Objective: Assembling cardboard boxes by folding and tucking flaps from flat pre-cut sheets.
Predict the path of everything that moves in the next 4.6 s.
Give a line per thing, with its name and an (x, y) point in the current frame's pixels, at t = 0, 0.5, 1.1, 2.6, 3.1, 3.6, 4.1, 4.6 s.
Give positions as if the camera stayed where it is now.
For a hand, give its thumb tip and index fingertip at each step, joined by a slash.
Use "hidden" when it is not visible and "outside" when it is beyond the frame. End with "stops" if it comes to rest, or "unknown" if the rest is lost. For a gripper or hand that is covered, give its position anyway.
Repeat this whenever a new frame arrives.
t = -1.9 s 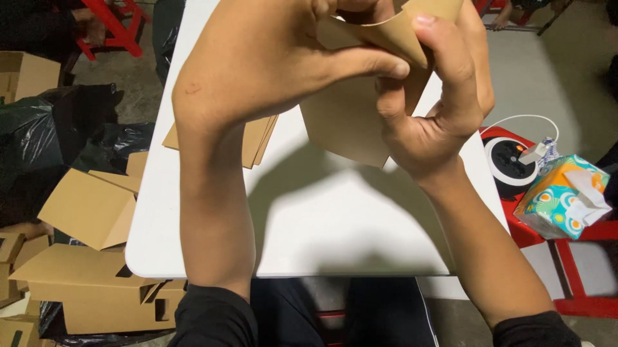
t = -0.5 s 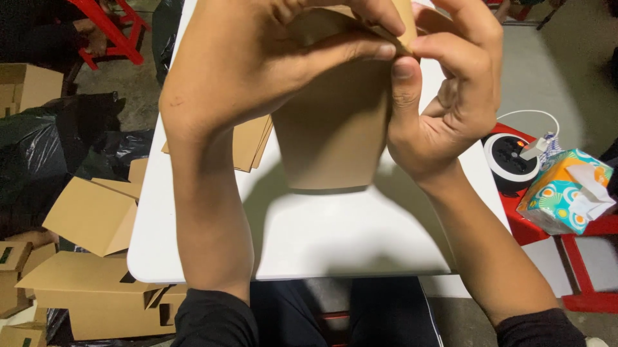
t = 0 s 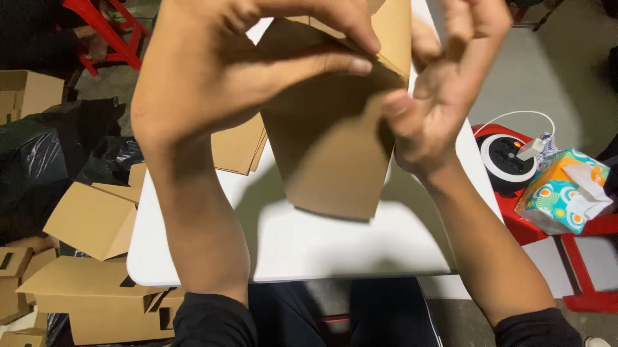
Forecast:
brown cardboard box with window: (333, 120) (394, 60) (402, 62) (366, 69) (344, 81) (352, 55) (366, 66) (360, 84)
left hand: (375, 58)/(369, 51) (452, 12)/outside (430, 28)/outside outside/(317, 7) outside outside/(295, 1) unknown
right hand: (401, 95)/outside (420, 31)/outside (385, 67)/outside (445, 23)/(437, 20) (435, 27)/(441, 16) (431, 52)/(429, 39) (435, 16)/(425, 5) (422, 23)/(411, 48)

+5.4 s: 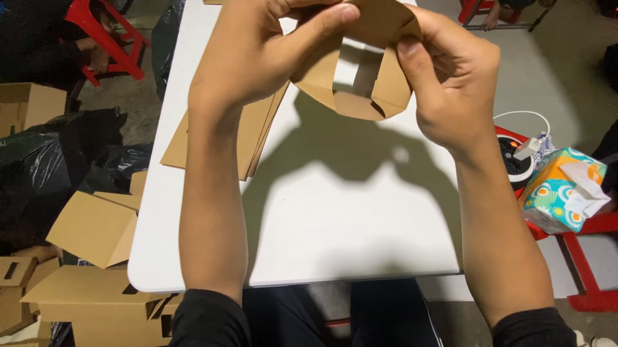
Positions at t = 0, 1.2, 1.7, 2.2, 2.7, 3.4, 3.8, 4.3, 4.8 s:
brown cardboard box with window: (357, 63) (327, 105) (328, 113) (326, 113) (326, 111) (328, 81) (339, 91) (332, 92) (334, 88)
left hand: (350, 11)/(358, 18) (335, 166)/(339, 124) (335, 158)/(347, 132) (331, 157)/(335, 139) (325, 157)/(335, 139) (339, 149)/(332, 111) (314, 133)/(301, 127) (334, 150)/(331, 111) (337, 159)/(326, 110)
right hand: (404, 37)/(387, 17) (350, 161)/(354, 134) (343, 148)/(345, 148) (348, 146)/(350, 143) (368, 142)/(361, 138) (365, 130)/(374, 89) (325, 154)/(321, 134) (345, 137)/(343, 115) (347, 156)/(345, 115)

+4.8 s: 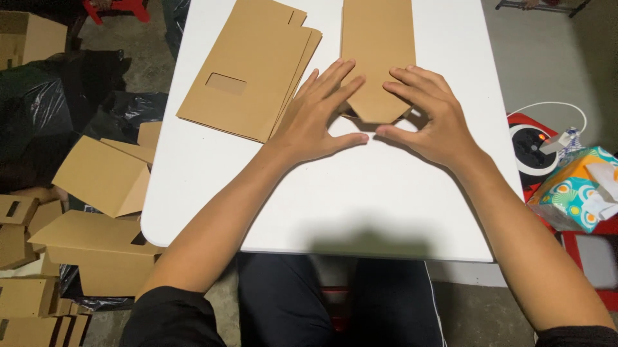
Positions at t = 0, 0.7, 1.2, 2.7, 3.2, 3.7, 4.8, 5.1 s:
brown cardboard box with window: (378, 53) (378, 58) (377, 53) (380, 56) (381, 52) (380, 59) (391, 51) (387, 68)
left hand: (367, 133)/(364, 77) (358, 118)/(368, 77) (364, 105)/(369, 83) (347, 92)/(353, 76) (358, 97)/(355, 82) (364, 90)/(368, 87) (364, 108)/(343, 29) (356, 84)/(350, 57)
right hand: (379, 131)/(385, 86) (386, 106)/(385, 83) (383, 102)/(384, 85) (402, 98)/(393, 79) (386, 99)/(387, 84) (379, 92)/(381, 94) (392, 102)/(448, 32) (381, 123)/(394, 84)

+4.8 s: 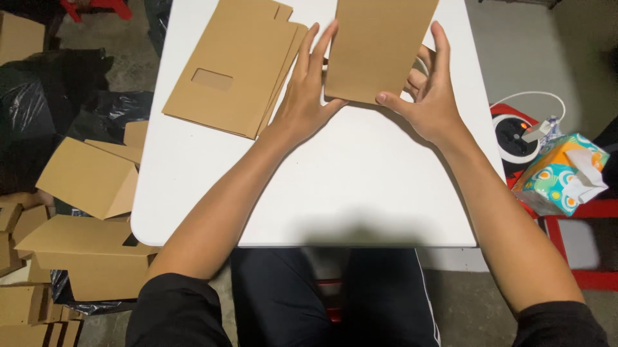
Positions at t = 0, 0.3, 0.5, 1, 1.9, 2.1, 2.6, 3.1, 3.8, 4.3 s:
brown cardboard box with window: (377, 46) (374, 63) (374, 63) (350, 76) (56, 218) (71, 223) stops
brown cardboard box with window: (233, 65) (233, 65) (233, 65) (233, 65) (233, 65) (233, 65) (233, 65) (239, 60) (328, 70) (350, 61)
left hand: (352, 103)/(329, 25) (343, 79)/(337, 53) (345, 89)/(334, 66) (339, 100)/(312, 51) (73, 250)/(77, 251) (76, 249)/(55, 258) (114, 147)/(104, 132) (280, 104)/(213, 25) (346, 109)/(279, 28) (257, 58)/(281, 20)
right hand: (379, 96)/(431, 26) (369, 118)/(380, 79) (370, 121)/(379, 90) (421, 92)/(423, 33) (393, 85)/(404, 51) (394, 84)/(402, 51) (390, 87)/(399, 53) (374, 99)/(392, 62) (384, 104)/(370, 35) (411, 72)/(405, 30)

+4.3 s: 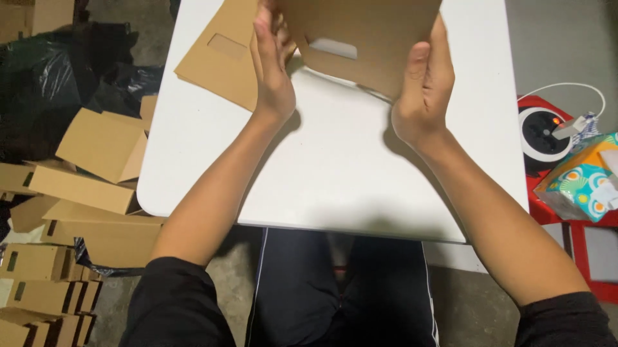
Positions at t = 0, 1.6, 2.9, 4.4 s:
brown cardboard box with window: (362, 37) (405, 185) (233, 324) (375, 109)
left hand: (256, 26)/outside (360, 297)/(410, 130) outside/(232, 304) (332, 56)/(391, 53)

